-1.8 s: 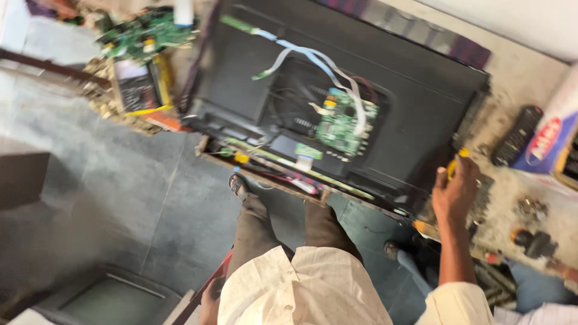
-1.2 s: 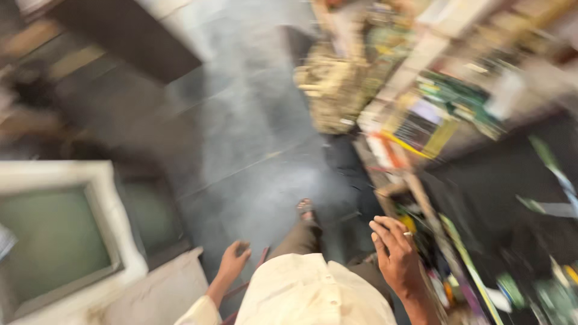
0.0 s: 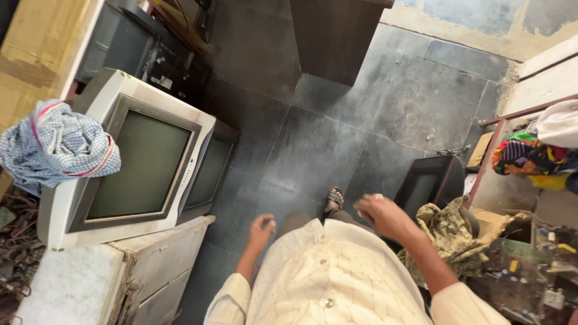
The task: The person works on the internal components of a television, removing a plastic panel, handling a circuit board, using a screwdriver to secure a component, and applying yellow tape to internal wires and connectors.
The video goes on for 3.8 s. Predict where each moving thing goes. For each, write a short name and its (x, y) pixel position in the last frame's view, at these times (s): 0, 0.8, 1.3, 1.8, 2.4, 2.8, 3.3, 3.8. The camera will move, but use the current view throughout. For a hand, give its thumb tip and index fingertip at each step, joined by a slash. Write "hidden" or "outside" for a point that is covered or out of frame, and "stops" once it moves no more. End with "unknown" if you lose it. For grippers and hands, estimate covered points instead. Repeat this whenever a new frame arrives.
black plastic tray-shaped cover: hidden (577, 193) (577, 193) (436, 108) (425, 149) (467, 138) stops
narrow black port panel strip: hidden (469, 66) (469, 66) (469, 66) (469, 66) (509, 48) (495, 76) (508, 104)
left hand: (276, 223)/(275, 217) (305, 231)/(306, 228) (276, 232)/(276, 228) (264, 229)/(263, 225) (359, 96)/(360, 93) (462, 58)/(462, 45) (440, 83)/(437, 75) (404, 113)/(402, 119)
right hand: (361, 213)/(356, 207) (395, 272)/(391, 271) (446, 189)/(435, 188) (421, 121)/(417, 125) (396, 178)/(394, 175) (362, 195)/(360, 192) (319, 207)/(316, 203) (345, 185)/(345, 179)

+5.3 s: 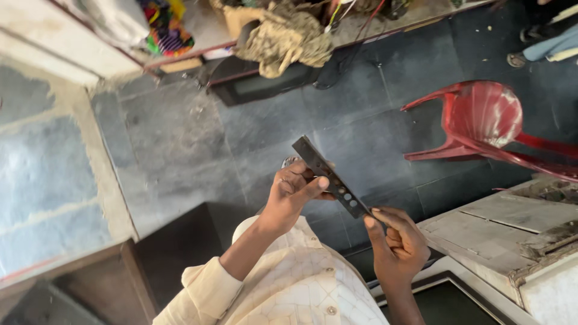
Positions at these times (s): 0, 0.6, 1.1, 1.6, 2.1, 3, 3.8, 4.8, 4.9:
narrow black port panel strip: (332, 178) (437, 192) outside outside outside outside outside outside outside
left hand: (324, 178)/(331, 169) (385, 170)/(384, 169) outside outside outside outside outside outside outside
right hand: (370, 218)/(377, 210) (397, 228)/(403, 221) (554, 224)/(554, 203) outside outside outside outside outside outside

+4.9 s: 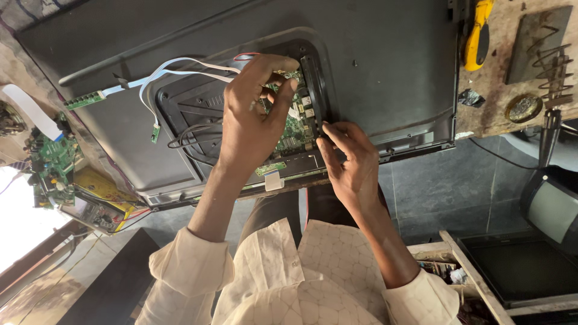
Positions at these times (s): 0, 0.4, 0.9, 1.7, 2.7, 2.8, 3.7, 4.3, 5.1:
narrow black port panel strip: (315, 95) (315, 92) (318, 90) (317, 81) (310, 74) (311, 71) (329, 113) (327, 118) (335, 118)
left hand: (292, 81)/(294, 64) (295, 83)/(296, 64) (310, 71)/(303, 46) (316, 74)/(289, 26) (311, 78)/(290, 34) (311, 79)/(295, 33) (327, 107)/(320, 58) (327, 106)/(321, 59) (337, 100)/(321, 75)
right hand: (320, 138)/(323, 123) (320, 137)/(323, 120) (319, 138)/(321, 121) (317, 136)/(322, 117) (317, 133)/(321, 119) (318, 134)/(324, 116) (351, 168)/(367, 143) (348, 168)/(354, 147) (346, 167)/(364, 146)

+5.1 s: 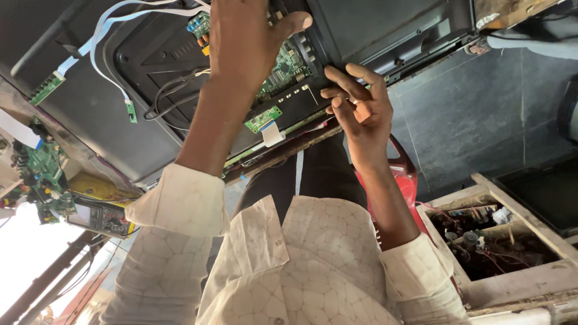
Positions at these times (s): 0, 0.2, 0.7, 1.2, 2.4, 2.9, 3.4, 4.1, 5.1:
narrow black port panel strip: (307, 45) (307, 46) (306, 46) (283, 18) (255, 9) outside outside outside outside
left hand: (304, 23)/outside (307, 20)/(283, 6) (306, 18)/outside (319, 90)/(303, 45) (285, 71)/(280, 46) (282, 69)/(281, 57) (259, 20)/outside (251, 23)/outside (268, 38)/outside
right hand: (334, 100)/(348, 71) (331, 102)/(345, 75) (338, 99)/(348, 69) (330, 100)/(333, 69) outside outside outside (277, 8)/(274, 0) outside

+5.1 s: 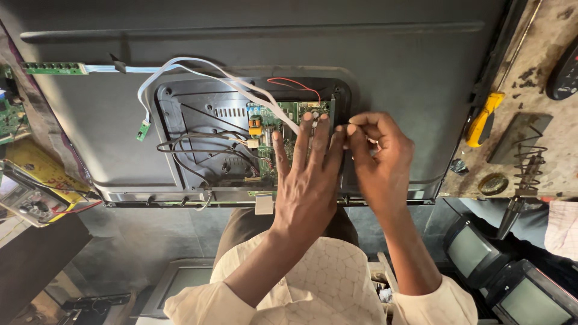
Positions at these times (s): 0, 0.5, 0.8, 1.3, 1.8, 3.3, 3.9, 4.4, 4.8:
yellow-handled screwdriver: (491, 107) (491, 107) (491, 107) (491, 107) (491, 107) outside (425, 166) (420, 161) (408, 154)
right hand: (351, 126)/(352, 123) (352, 118)/(349, 115) (343, 104)/(340, 102) (337, 98)/(335, 93) (335, 99)/(337, 96) outside (395, 215)/(451, 233) (386, 206)/(436, 220) (366, 201)/(410, 207)

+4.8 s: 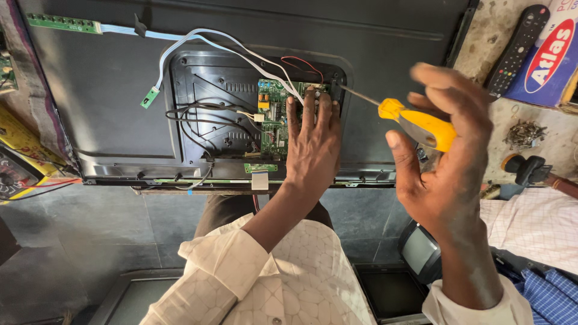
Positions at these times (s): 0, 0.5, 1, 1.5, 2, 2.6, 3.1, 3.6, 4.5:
yellow-handled screwdriver: (400, 114) (398, 114) (413, 109) (408, 122) (415, 115) (413, 116) (413, 115) (421, 121) (525, 89)
narrow black port panel strip: (333, 99) (334, 100) (336, 99) (336, 100) (337, 101) (335, 97) (338, 94) (342, 95) (359, 133)
left hand: (327, 143)/(331, 102) (328, 140)/(331, 100) (328, 141)/(332, 100) (331, 136)/(334, 100) (332, 136)/(335, 101) (330, 137)/(334, 100) (331, 134)/(335, 98) (337, 135)/(342, 98) (317, 100)/(339, 68)
right hand: (384, 125)/(428, 103) (375, 113)/(425, 84) (376, 108)/(442, 71) (370, 111)/(429, 68) (373, 98)/(431, 63) (374, 106)/(442, 63) (377, 100)/(430, 66) (384, 100)/(430, 82) (488, 107)/(499, 85)

